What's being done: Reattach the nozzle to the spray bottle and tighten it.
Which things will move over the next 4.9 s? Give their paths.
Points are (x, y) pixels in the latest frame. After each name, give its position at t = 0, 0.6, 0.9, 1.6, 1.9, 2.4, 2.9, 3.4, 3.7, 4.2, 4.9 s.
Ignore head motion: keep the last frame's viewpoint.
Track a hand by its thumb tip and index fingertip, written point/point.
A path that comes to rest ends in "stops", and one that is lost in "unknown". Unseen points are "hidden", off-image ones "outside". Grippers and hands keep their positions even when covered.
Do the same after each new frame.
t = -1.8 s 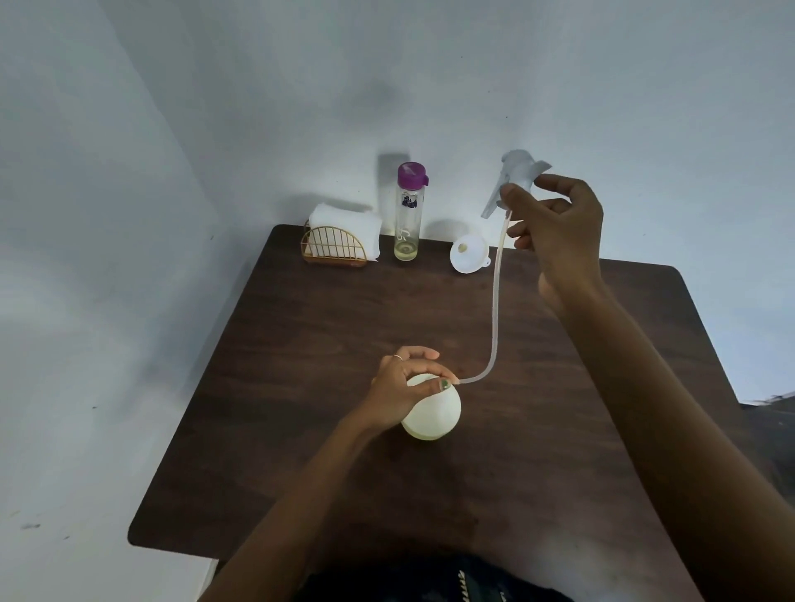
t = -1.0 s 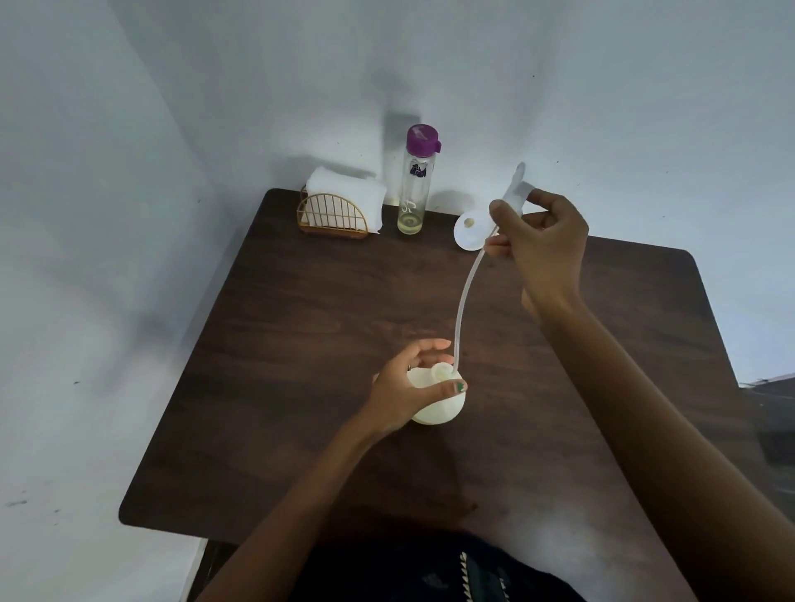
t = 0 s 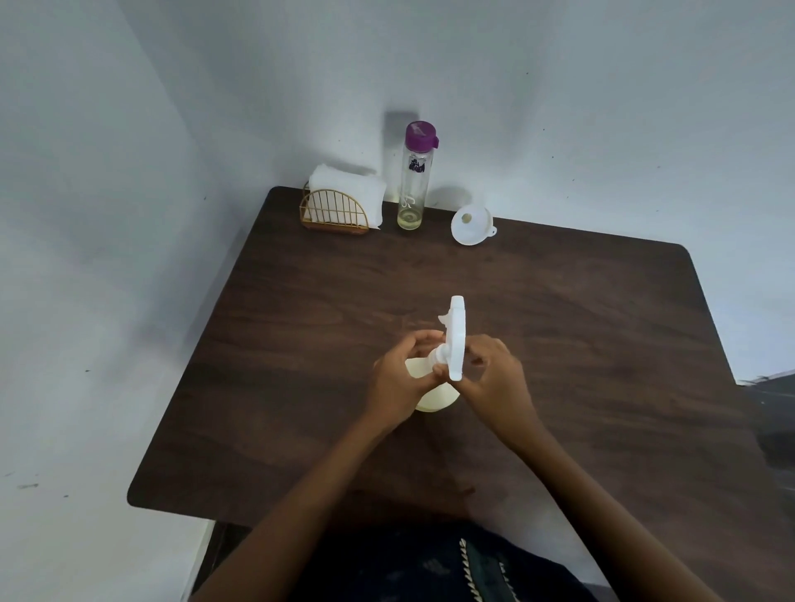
right hand: (437, 364)/(442, 352) (420, 359)/(450, 349) (420, 359)/(437, 348) (421, 365)/(445, 335) (434, 365)/(440, 352) (421, 371)/(449, 348) (433, 372)/(436, 350) (435, 366)/(440, 350) (422, 365)/(451, 349) (424, 363)/(449, 348) (420, 357)/(450, 354)

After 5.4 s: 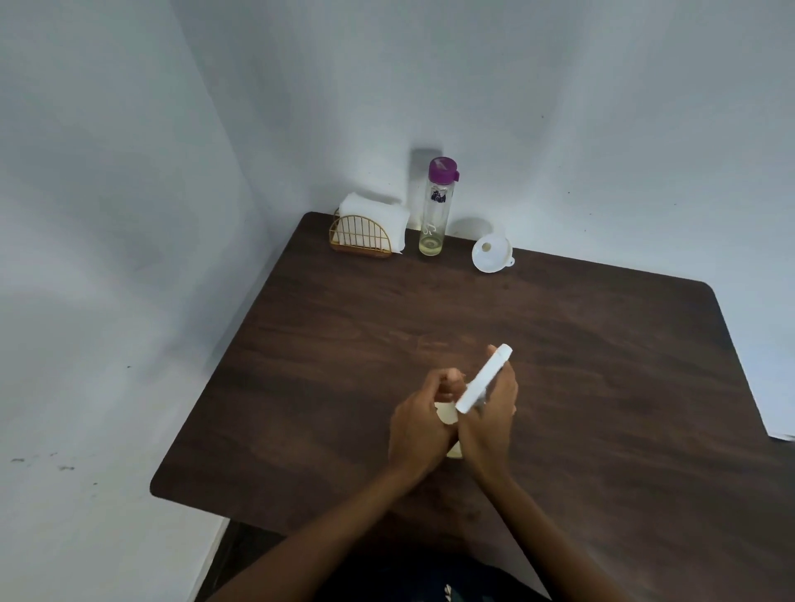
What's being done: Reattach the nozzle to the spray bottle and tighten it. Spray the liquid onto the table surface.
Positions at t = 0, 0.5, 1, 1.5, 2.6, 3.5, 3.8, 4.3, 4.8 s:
white trigger spray nozzle: (483, 379) (470, 360) (488, 375) (544, 425) (558, 302) (574, 213) stops
translucent spray bottle with yellow liquid: (453, 429) (488, 464) (516, 483) (584, 551) (524, 358) (547, 260) stops
left hand: (478, 406)/(461, 374) (510, 467)/(472, 431) (538, 477)/(501, 451) (613, 537)/(587, 520) (550, 378)/(502, 335) (570, 281)/(522, 250) (570, 277)/(521, 248) (541, 289)/(541, 278) (453, 332)/(455, 302)
right hand: (458, 382)/(487, 350) (457, 347)/(432, 354) (475, 358)/(451, 366) (527, 402)/(507, 418) (535, 327)/(551, 314) (559, 232)/(564, 231) (559, 237)/(568, 228) (577, 278)/(572, 266) (476, 332)/(472, 308)

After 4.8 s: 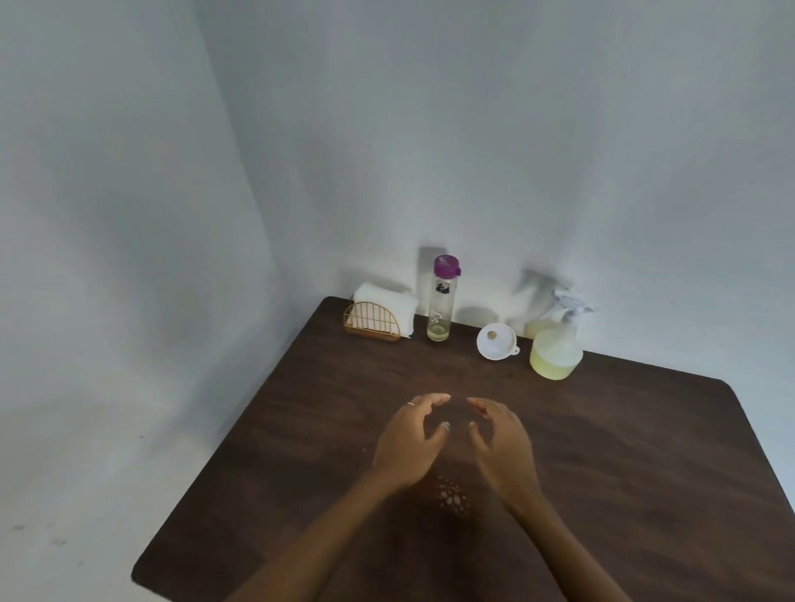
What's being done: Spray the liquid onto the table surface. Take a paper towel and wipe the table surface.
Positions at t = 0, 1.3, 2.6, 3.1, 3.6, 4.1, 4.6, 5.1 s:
left hand: (448, 423)/(451, 393) (373, 296)/(367, 284) (370, 292)/(365, 281) (355, 284)/(358, 287) (355, 286)/(356, 290) (352, 285)/(353, 290) (351, 283)/(352, 287) (336, 282)/(342, 286)
right hand: (471, 424)/(467, 399) (405, 311)/(410, 306) (379, 291)/(378, 285) (378, 292)/(384, 291) (363, 285)/(372, 280) (370, 278)/(370, 278) (379, 274)/(377, 269) (386, 287)/(388, 281)

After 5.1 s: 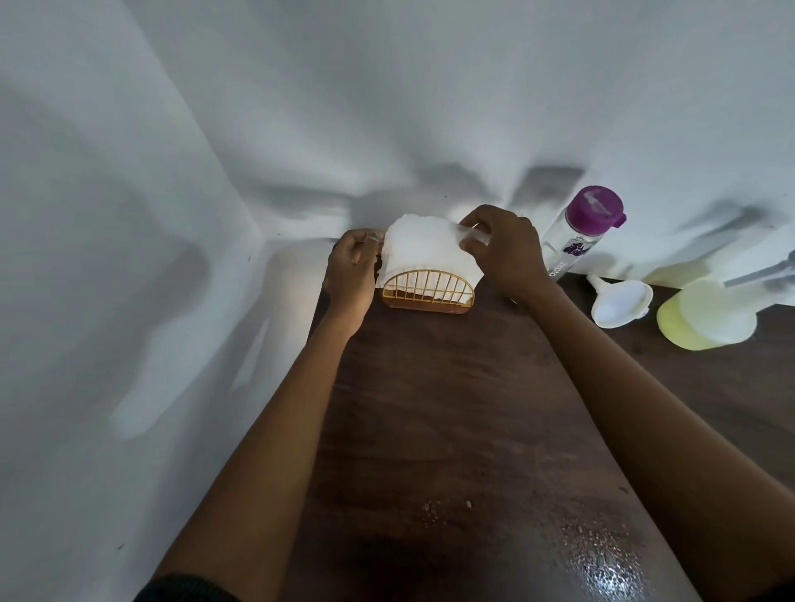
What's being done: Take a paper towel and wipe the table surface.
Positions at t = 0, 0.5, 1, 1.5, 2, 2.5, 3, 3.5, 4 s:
white paper towel: (429, 248) (430, 246) (435, 250) (411, 257) (417, 255) (423, 239) (439, 224) (441, 221) (426, 257)
left hand: (371, 235)/(377, 235) (404, 251)/(398, 248) (391, 255)/(396, 255) (394, 252)/(394, 255) (405, 271)/(403, 263) (402, 268)/(404, 271) (387, 262)/(377, 261) (417, 221)/(422, 228) (409, 231)/(415, 239)
right hand: (464, 240)/(464, 226) (459, 210)/(460, 222) (469, 211)/(470, 212) (414, 256)/(410, 237) (424, 236)/(423, 234) (442, 213)/(441, 213) (472, 186)/(472, 186) (481, 170)/(482, 170) (426, 240)/(432, 222)

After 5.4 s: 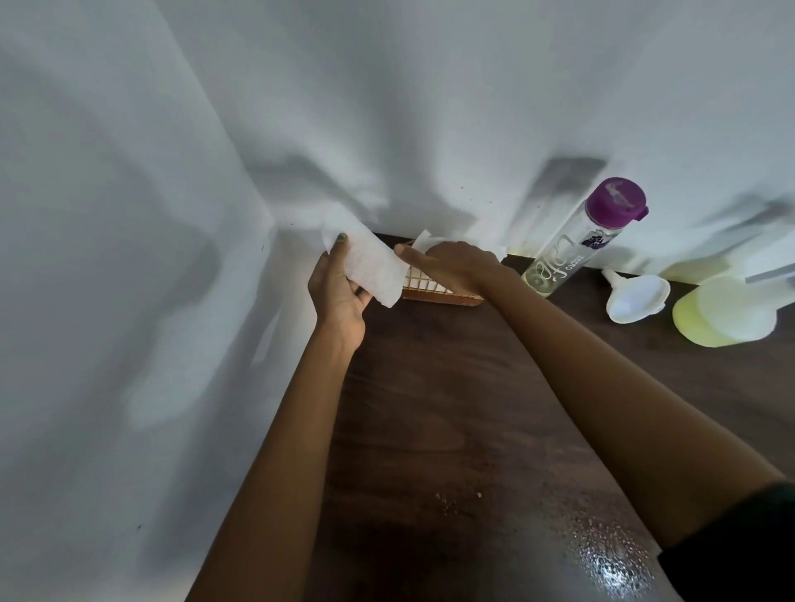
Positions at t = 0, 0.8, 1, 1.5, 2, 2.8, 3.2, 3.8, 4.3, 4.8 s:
white paper towel: (366, 258) (431, 342) (444, 406) (517, 476) outside (597, 554) (575, 541) (595, 403) (362, 545) (536, 379)
left hand: (348, 238)/(348, 240) (379, 322)/(371, 299) (407, 389)/(400, 334) (476, 445)/(467, 426) (701, 557)/(697, 556) (538, 514)/(559, 519) (564, 524)/(550, 506) (402, 546)/(372, 517) outside/(332, 574) outside/(339, 568)
right hand: (397, 244)/(433, 275) (468, 330)/(476, 296) (478, 404)/(477, 369) (570, 457)/(584, 465) outside/(656, 584) (628, 535)/(619, 551) (627, 504)/(596, 477) (610, 414)/(602, 385) outside/(353, 548) (499, 414)/(529, 365)

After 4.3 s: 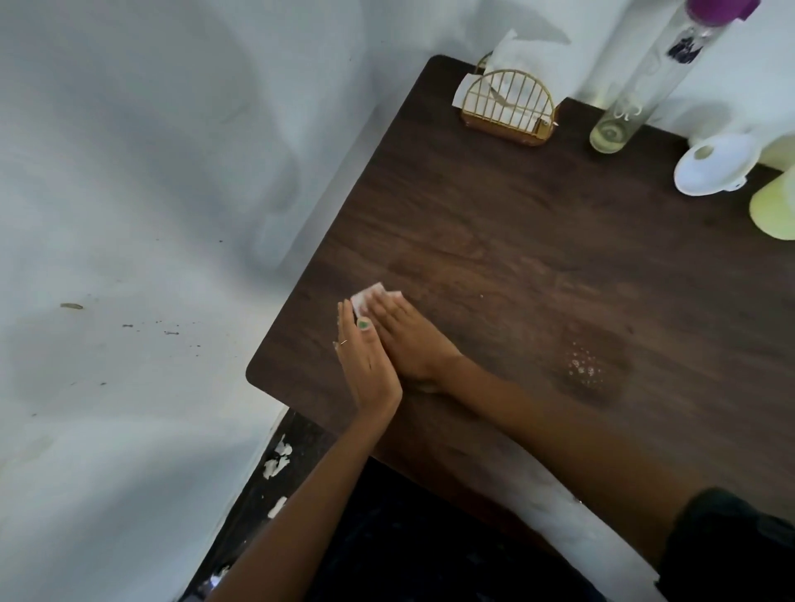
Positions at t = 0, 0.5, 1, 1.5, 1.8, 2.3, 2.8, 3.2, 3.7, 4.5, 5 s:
white paper towel: (373, 300) (566, 214) (428, 330) (518, 282) (441, 358) (506, 315) (683, 285) (480, 402) (631, 335) (554, 404) (700, 362)
left hand: (360, 321)/(345, 302) (368, 319)/(351, 301) (370, 318)/(355, 302) (374, 319)/(357, 305) (384, 319)/(362, 304) (401, 324)/(378, 308) (423, 331)/(399, 312) (441, 338)/(415, 319) (452, 349)/(425, 325) (470, 359)/(442, 333) (470, 354)/(443, 328)
right hand: (370, 346)/(365, 303) (519, 234)/(565, 209) (423, 397)/(430, 326) (479, 339)/(513, 283) (437, 427)/(442, 353) (472, 383)/(499, 316) (635, 315)/(677, 283) (465, 488)/(472, 408) (574, 382)/(616, 334) (516, 470)/(539, 405) (649, 387)/(678, 356)

